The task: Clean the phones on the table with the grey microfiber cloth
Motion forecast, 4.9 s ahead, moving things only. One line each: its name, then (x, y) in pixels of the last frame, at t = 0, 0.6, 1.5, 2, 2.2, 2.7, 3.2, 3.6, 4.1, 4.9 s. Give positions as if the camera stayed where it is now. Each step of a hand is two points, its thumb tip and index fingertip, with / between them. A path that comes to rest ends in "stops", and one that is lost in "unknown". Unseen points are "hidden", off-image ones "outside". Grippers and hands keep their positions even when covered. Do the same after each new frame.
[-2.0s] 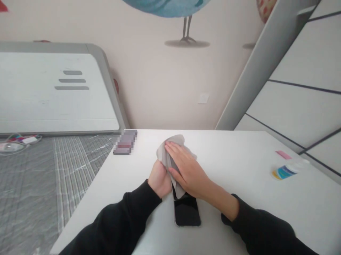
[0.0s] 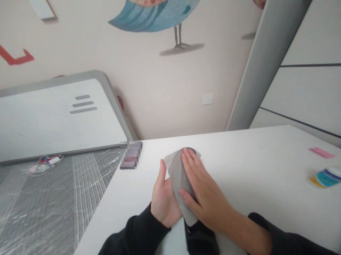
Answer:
white smartphone: (190, 184) (179, 173) (189, 183) (202, 180) (202, 174) (195, 169) stops
grey microfiber cloth: (181, 181) (178, 184) (191, 180) (186, 183) (184, 171) (204, 157) (200, 164) (201, 166) (203, 166) (206, 167)
left hand: (163, 159)/(190, 154) (158, 154)/(190, 152) (167, 157)/(195, 151) (187, 164)/(188, 158) (188, 161)/(198, 162) (194, 174)/(194, 165) (199, 180)/(198, 171) (201, 180)/(198, 173) (197, 175)/(195, 178) (191, 171)/(192, 175)
right hand: (177, 189)/(180, 156) (168, 213)/(168, 171) (186, 177)/(189, 151) (198, 155)/(192, 164) (201, 154)/(195, 160) (210, 148)/(194, 150) (200, 152)/(197, 153) (199, 155)/(194, 154) (198, 157)/(196, 151) (203, 153)/(199, 152)

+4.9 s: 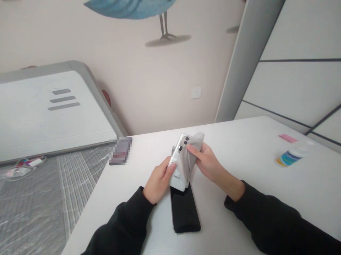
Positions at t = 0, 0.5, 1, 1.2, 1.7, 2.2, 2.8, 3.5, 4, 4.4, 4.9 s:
white smartphone: (181, 161) (178, 161) (176, 163) (176, 164) (175, 165) (178, 167) (176, 169) (173, 167) (173, 169) (176, 169) (177, 171)
grey microfiber cloth: (191, 157) (188, 157) (185, 160) (182, 162) (180, 163) (182, 165) (179, 165) (176, 164) (177, 166) (179, 167) (180, 168)
left hand: (177, 162)/(179, 166) (178, 161)/(177, 161) (176, 160)/(174, 165) (177, 162)/(176, 165) (166, 156)/(172, 160) (178, 163)/(174, 170) (174, 160)/(169, 171) (169, 157)/(170, 168) (169, 156)/(173, 161) (172, 159)/(177, 160) (173, 161)/(178, 160)
right hand: (187, 145)/(185, 144) (189, 141)/(189, 138) (186, 145)/(192, 140) (182, 148)/(182, 146) (183, 149)/(182, 147) (184, 144)/(191, 153) (180, 150)/(182, 154) (181, 151)/(181, 154) (184, 146)/(186, 155) (187, 145)/(190, 156) (187, 145)/(190, 156)

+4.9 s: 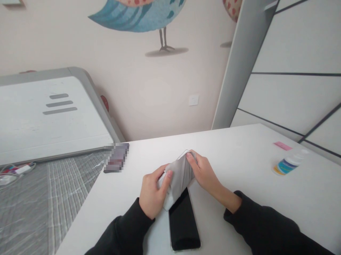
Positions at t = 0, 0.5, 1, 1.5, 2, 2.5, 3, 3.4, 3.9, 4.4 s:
white smartphone: (176, 179) (177, 179) (174, 177) (176, 178) (175, 175) (182, 171) (181, 174) (169, 167) (178, 170) (176, 196)
grey microfiber cloth: (179, 176) (180, 176) (177, 178) (180, 179) (179, 177) (185, 176) (188, 176) (177, 156) (187, 159) (180, 168)
left hand: (172, 169)/(176, 167) (171, 171)/(175, 166) (168, 170)/(174, 167) (172, 175)/(176, 166) (157, 167)/(171, 165) (166, 165)/(172, 161) (179, 172)/(175, 187) (163, 159)/(165, 162) (173, 169)/(170, 164) (172, 174)/(173, 154)
right hand: (186, 152)/(189, 164) (184, 153)/(188, 163) (177, 160)/(182, 162) (174, 165)/(184, 163) (182, 157)/(181, 160) (178, 160)/(190, 156) (192, 152)/(188, 153) (196, 143)/(180, 151) (177, 163)/(176, 160) (173, 173)/(169, 171)

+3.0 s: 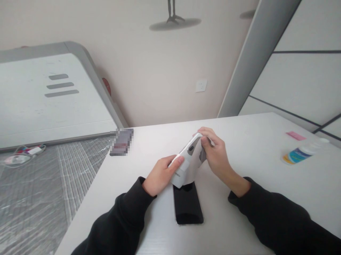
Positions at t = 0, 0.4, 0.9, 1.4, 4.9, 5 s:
white smartphone: (186, 159) (174, 152) (184, 154) (181, 178) hidden hidden
grey microfiber cloth: (194, 160) (183, 141) (193, 144) (186, 153) hidden hidden
left hand: (185, 156)/(179, 170) (168, 144)/(170, 147) (178, 154)/(175, 149) (178, 157)/(179, 139) unknown
right hand: (200, 136)/(195, 138) (203, 128)/(186, 137) (184, 148)/(181, 145) (179, 156)/(174, 155) unknown

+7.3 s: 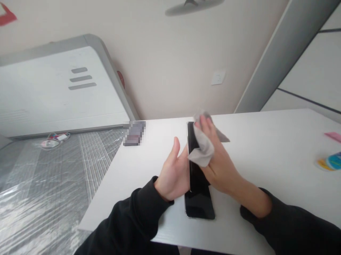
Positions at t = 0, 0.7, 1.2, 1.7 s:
white smartphone: (197, 157) (189, 178) (181, 202) (185, 209)
grey microfiber cloth: (204, 142) (180, 148) (179, 182) (179, 175)
left hand: (175, 135)/(205, 130) (157, 142)/(192, 141) (152, 162)/(194, 171) (154, 165)/(191, 172)
right hand: (189, 160)/(190, 129) (169, 188)/(164, 152) (161, 232)/(153, 178) (160, 233)/(156, 171)

